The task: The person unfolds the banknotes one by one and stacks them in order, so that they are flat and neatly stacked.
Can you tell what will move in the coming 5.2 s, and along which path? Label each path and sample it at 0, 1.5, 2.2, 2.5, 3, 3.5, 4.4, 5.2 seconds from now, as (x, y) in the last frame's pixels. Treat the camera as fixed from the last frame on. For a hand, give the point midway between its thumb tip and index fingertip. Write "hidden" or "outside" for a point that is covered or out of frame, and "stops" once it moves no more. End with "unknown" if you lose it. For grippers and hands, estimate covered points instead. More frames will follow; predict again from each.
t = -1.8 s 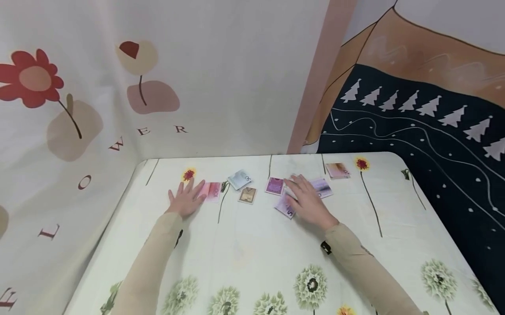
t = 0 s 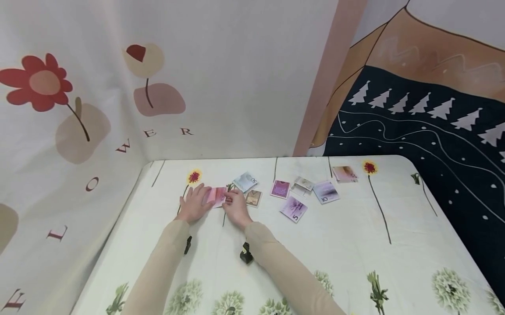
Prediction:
pink 100 yuan banknote: (218, 196) (235, 189) (250, 188) (258, 192) (263, 200) (267, 217) stops
left hand: (203, 195) (225, 191) (236, 194) (244, 194) (251, 201) (255, 212) (248, 215) (237, 218)
right hand: (216, 199) (236, 193) (244, 198) (251, 200) (255, 204) (261, 214) (282, 211) (283, 211)

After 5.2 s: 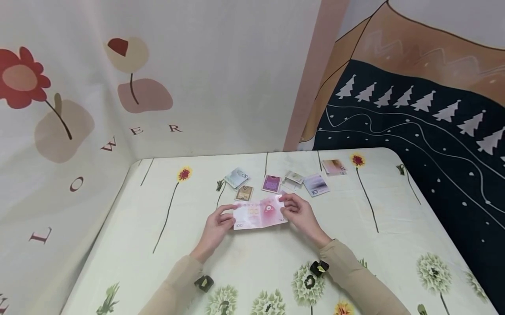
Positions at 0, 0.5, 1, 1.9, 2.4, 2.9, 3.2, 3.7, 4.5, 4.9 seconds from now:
pink 100 yuan banknote: (260, 214) (250, 214) (239, 219) (228, 221) (227, 221) (228, 221) (227, 221) (229, 222) stops
left hand: (228, 214) (217, 215) (207, 220) (196, 221) (197, 222) (198, 222) (198, 222) (201, 215) (212, 197) (209, 180)
right hand: (274, 206) (266, 207) (256, 213) (242, 215) (242, 216) (242, 217) (242, 218) (242, 217) (240, 197) (241, 180)

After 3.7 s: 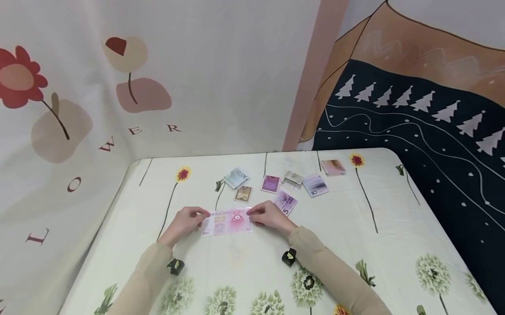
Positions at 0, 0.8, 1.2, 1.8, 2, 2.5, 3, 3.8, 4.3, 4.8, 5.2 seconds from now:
blue-green 50 yuan banknote: (235, 179) (235, 179) (235, 179) (234, 180) (235, 180) (236, 182) (236, 181) (247, 191) (250, 189) (253, 181) (257, 183)
left hand: (200, 216) (211, 197) (208, 181) (212, 175) (218, 174) (223, 176) (225, 174) (237, 181) (242, 180) (241, 178) (250, 184)
right hand: (241, 218) (239, 198) (240, 180) (235, 183) (236, 183) (235, 183) (235, 183) (239, 194) (246, 192) (252, 185) (254, 186)

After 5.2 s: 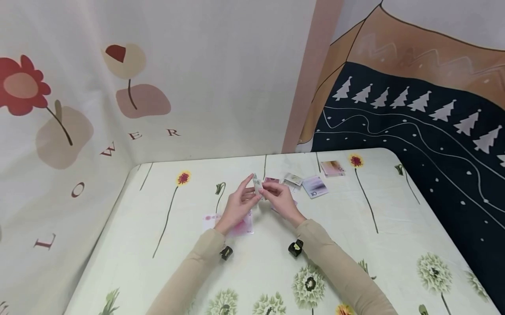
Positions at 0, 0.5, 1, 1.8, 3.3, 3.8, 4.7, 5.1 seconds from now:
blue-green 50 yuan banknote: (256, 185) (258, 192) (257, 195) (257, 198) (243, 211) (237, 215) (225, 222) (225, 223)
left hand: (250, 186) (251, 190) (247, 192) (240, 196) (214, 212) (207, 214) (197, 221) (198, 222)
right hand: (254, 188) (253, 191) (254, 192) (260, 193) (254, 205) (247, 207) (236, 215) (236, 216)

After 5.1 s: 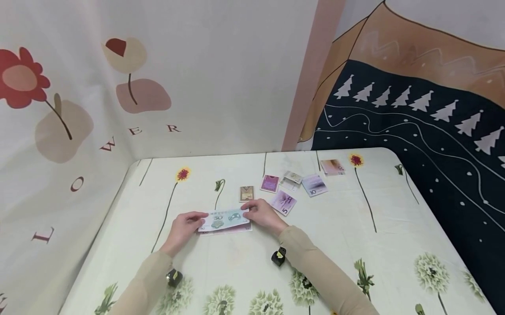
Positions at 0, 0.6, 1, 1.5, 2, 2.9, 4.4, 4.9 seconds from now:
left hand: (197, 219) (197, 221) (197, 221) (197, 221) (197, 222) (201, 208) (247, 198) (278, 204)
right hand: (235, 213) (236, 216) (236, 217) (236, 218) (236, 217) (263, 198) (341, 168) (332, 164)

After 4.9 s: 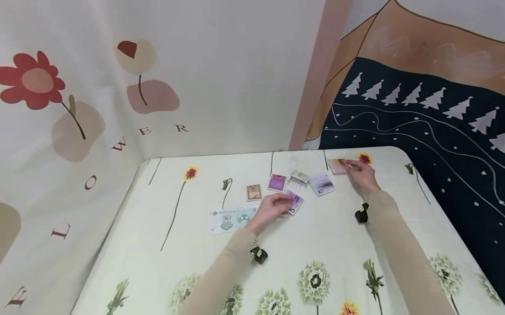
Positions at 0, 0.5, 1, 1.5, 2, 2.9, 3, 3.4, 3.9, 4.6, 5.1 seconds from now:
orange-pink banknote: (339, 166) (338, 171) (339, 173) (340, 173) (338, 172) (337, 178) (336, 179) (332, 186) (327, 190) (321, 191) (317, 195)
left hand: (285, 203) (304, 200) (329, 182) (331, 179) (334, 177) (328, 182) (326, 181) (319, 179) (316, 180) (312, 185) (305, 190)
right hand: (340, 163) (340, 171) (342, 173) (342, 173) (342, 174) (337, 182) (335, 182) (326, 184) (320, 185) (317, 186) (313, 188)

